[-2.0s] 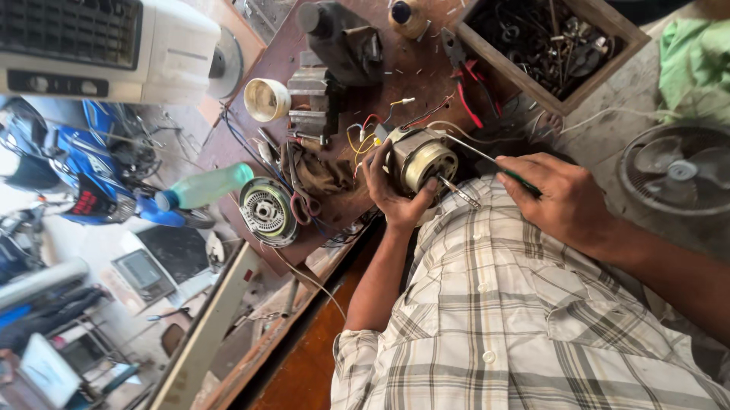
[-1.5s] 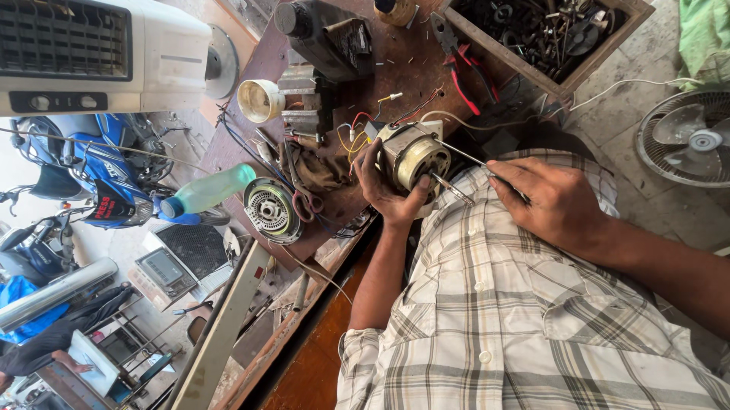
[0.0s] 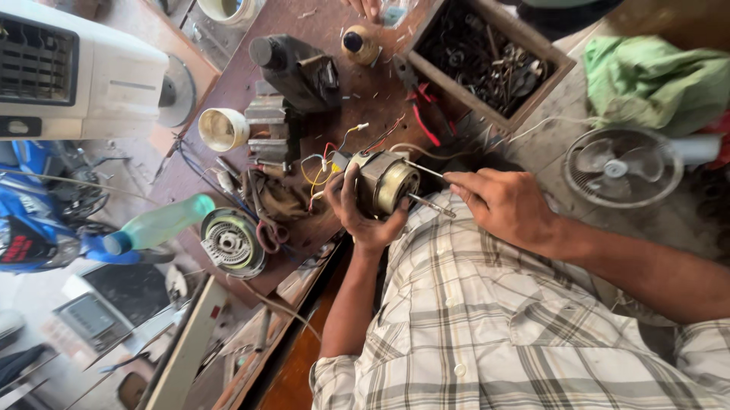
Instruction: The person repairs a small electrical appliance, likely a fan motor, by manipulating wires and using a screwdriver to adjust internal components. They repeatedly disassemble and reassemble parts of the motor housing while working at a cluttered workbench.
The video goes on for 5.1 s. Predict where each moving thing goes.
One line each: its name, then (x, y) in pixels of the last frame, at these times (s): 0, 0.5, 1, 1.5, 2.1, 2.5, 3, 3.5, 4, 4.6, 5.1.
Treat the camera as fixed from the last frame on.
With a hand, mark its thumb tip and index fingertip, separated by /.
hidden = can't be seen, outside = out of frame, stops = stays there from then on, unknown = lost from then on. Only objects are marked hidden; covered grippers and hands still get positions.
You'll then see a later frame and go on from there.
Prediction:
cream wall fan body with exposed motor: (381, 184) (392, 175) (399, 175) (398, 173) (391, 175) (381, 173) (383, 169) (423, 143) (459, 121) (462, 115) (465, 123)
green-handled screwdriver: (436, 174) (431, 161) (444, 170) (432, 166) (454, 154) (417, 150) (403, 144) (465, 136) (508, 101) (532, 92) (541, 93)
left hand: (404, 201)/(356, 167) (406, 198)/(358, 161) (409, 198)/(360, 162) (410, 198)/(362, 161) (386, 193)/(354, 150) (345, 171)/(354, 127) (353, 159)/(360, 124) (435, 181)/(398, 104) (479, 145)/(457, 68) (506, 98)/(494, 38) (506, 99)/(478, 31)
right hand: (462, 192)/(451, 178) (471, 187)/(443, 165) (460, 176)/(443, 164) (457, 180)/(439, 163) (447, 175)/(445, 163) (410, 168)/(405, 138) (389, 171)/(388, 134) (439, 157)/(446, 114) (489, 124)/(494, 94) (521, 80)/(516, 68) (541, 61)/(525, 65)

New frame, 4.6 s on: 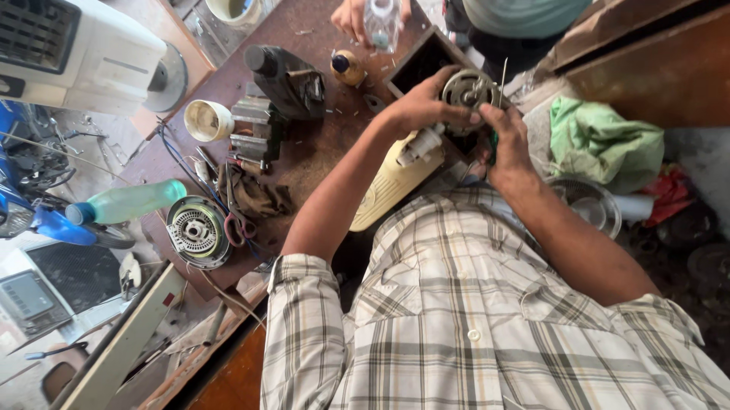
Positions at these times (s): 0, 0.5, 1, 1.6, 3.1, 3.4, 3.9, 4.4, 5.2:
cream wall fan body with exposed motor: (433, 137) (436, 144) (400, 157) (400, 157) (385, 163) (384, 161) (392, 168) (409, 166) (410, 162)
green-handled screwdriver: (497, 120) (504, 122) (526, 145) (491, 177) (426, 173) (409, 176) (431, 164) (460, 150) (486, 135)
left hand: (475, 121)/(469, 69) (475, 121)/(457, 60) (473, 205)/(474, 181) (435, 192)/(419, 180) (429, 164)/(425, 151) (433, 162)/(427, 149) (435, 161)/(425, 144) (443, 135)/(443, 127) (448, 133)/(441, 125)
right hand: (489, 107)/(486, 98) (507, 93)/(493, 96) (520, 138)/(517, 123) (507, 184)/(507, 171) (439, 173)/(408, 154) (420, 176)/(390, 158) (457, 171)/(443, 158) (485, 160)/(474, 140) (505, 140)/(509, 124)

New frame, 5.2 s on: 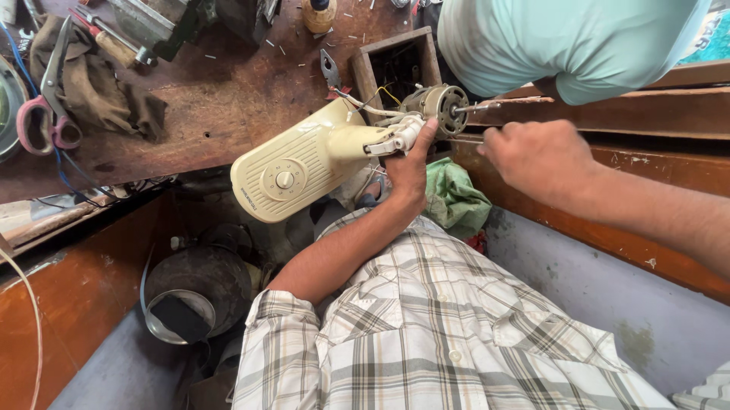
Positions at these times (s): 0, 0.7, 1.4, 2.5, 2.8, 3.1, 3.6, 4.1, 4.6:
cream wall fan body with exposed motor: (363, 141) (360, 141) (361, 145) (366, 144) (362, 146) (343, 138) (351, 140) stops
green-handled screwdriver: (470, 141) (464, 145) (454, 143) (457, 137) (457, 139) (481, 149) (306, 190) (166, 147) (192, 111)
left hand: (431, 126)/(412, 118) (434, 129)/(416, 122) (432, 126)/(409, 120) (436, 128)/(411, 124) (430, 122)/(415, 116) (408, 133)/(409, 134) (312, 185)/(314, 174) (172, 154)/(161, 154) (184, 119)/(172, 109)
right hand: (488, 152)/(491, 141) (486, 154)/(474, 140) (489, 163)/(462, 142) (483, 148)/(465, 139) (481, 152)/(470, 139) (479, 163)/(473, 134) (398, 199)/(393, 159) (427, 171)/(427, 155) (471, 93)/(478, 85)

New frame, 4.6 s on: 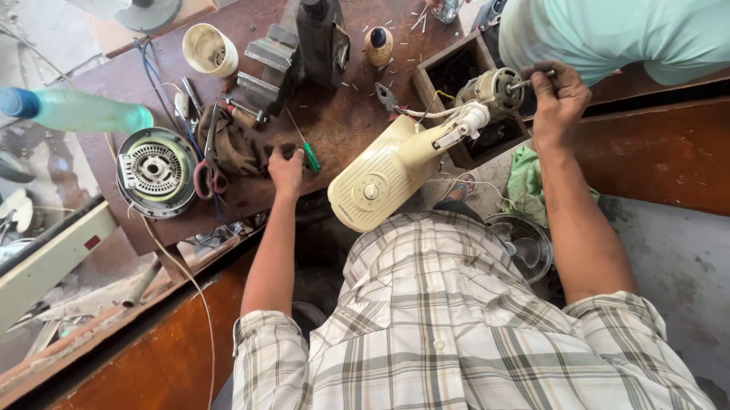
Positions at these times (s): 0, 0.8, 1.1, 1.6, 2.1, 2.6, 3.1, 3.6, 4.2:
left hand: (299, 150)/(291, 145) (299, 192)/(294, 189) (301, 190)/(297, 187) (303, 179)/(300, 175) (309, 193)/(304, 191) (334, 243)/(326, 246) (366, 280)/(363, 283) (384, 233)/(388, 237) (411, 147)/(391, 165)
right hand: (533, 73)/(539, 64) (546, 67)/(544, 65) (547, 68)/(545, 64) (542, 71)/(538, 68) (537, 69)/(532, 66) (521, 77)/(510, 76) (435, 126)/(440, 131) (458, 238)/(453, 234) (511, 221)/(510, 217)

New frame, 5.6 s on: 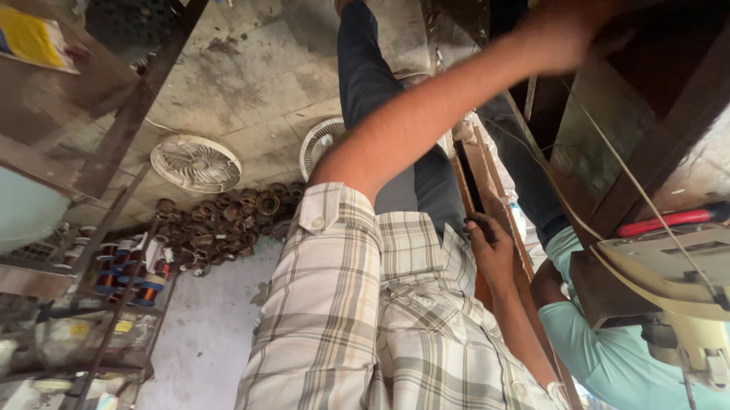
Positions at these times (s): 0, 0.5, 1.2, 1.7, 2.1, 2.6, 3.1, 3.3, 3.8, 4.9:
cream wall fan body with exposed motor: (688, 319) (688, 319) (688, 319) (688, 319) (688, 319) (688, 319) outside outside outside outside
red-handled pliers: (673, 220) (673, 220) (673, 220) (673, 220) (673, 220) (673, 220) outside outside hidden (673, 200)
left hand: (616, 31)/(619, 11) (537, 72)/(533, 59) outside outside outside outside (728, 208)/outside (700, 188)/outside (703, 149)/outside (678, 229)/outside
right hand: (470, 223)/(470, 214) (475, 229)/(473, 218) (489, 195)/(488, 185) (440, 199)/(438, 185) (444, 198)/(441, 188) outside outside outside unknown

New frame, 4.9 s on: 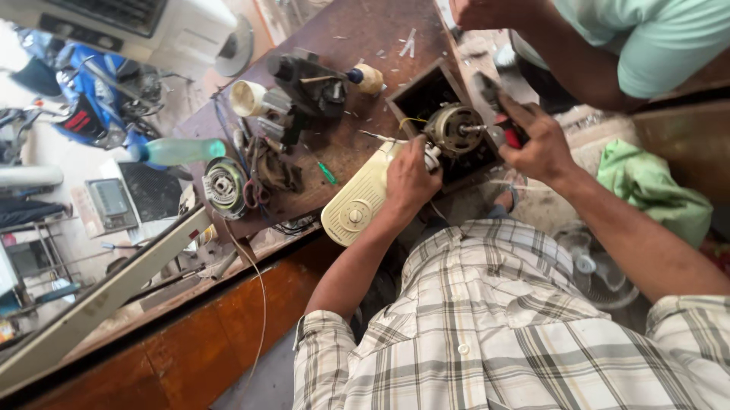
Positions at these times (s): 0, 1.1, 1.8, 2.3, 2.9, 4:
cream wall fan body with exposed motor: (388, 171) (351, 213) (341, 238) (368, 254) (301, 241) (334, 252)
red-handled pliers: (502, 117) (438, 191) (438, 123) (483, 120) (428, 197) (443, 160)
left hand: (441, 168)/(423, 135) (387, 194)/(366, 165) (406, 199)/(380, 166) (406, 228)/(386, 203) (343, 216)/(323, 191) (380, 225)/(360, 203)
right hand: (509, 144)/(503, 93) (463, 210)/(426, 191) (478, 116)/(434, 106) (464, 159)/(432, 131) (444, 205)/(412, 176) (393, 197)/(368, 186)

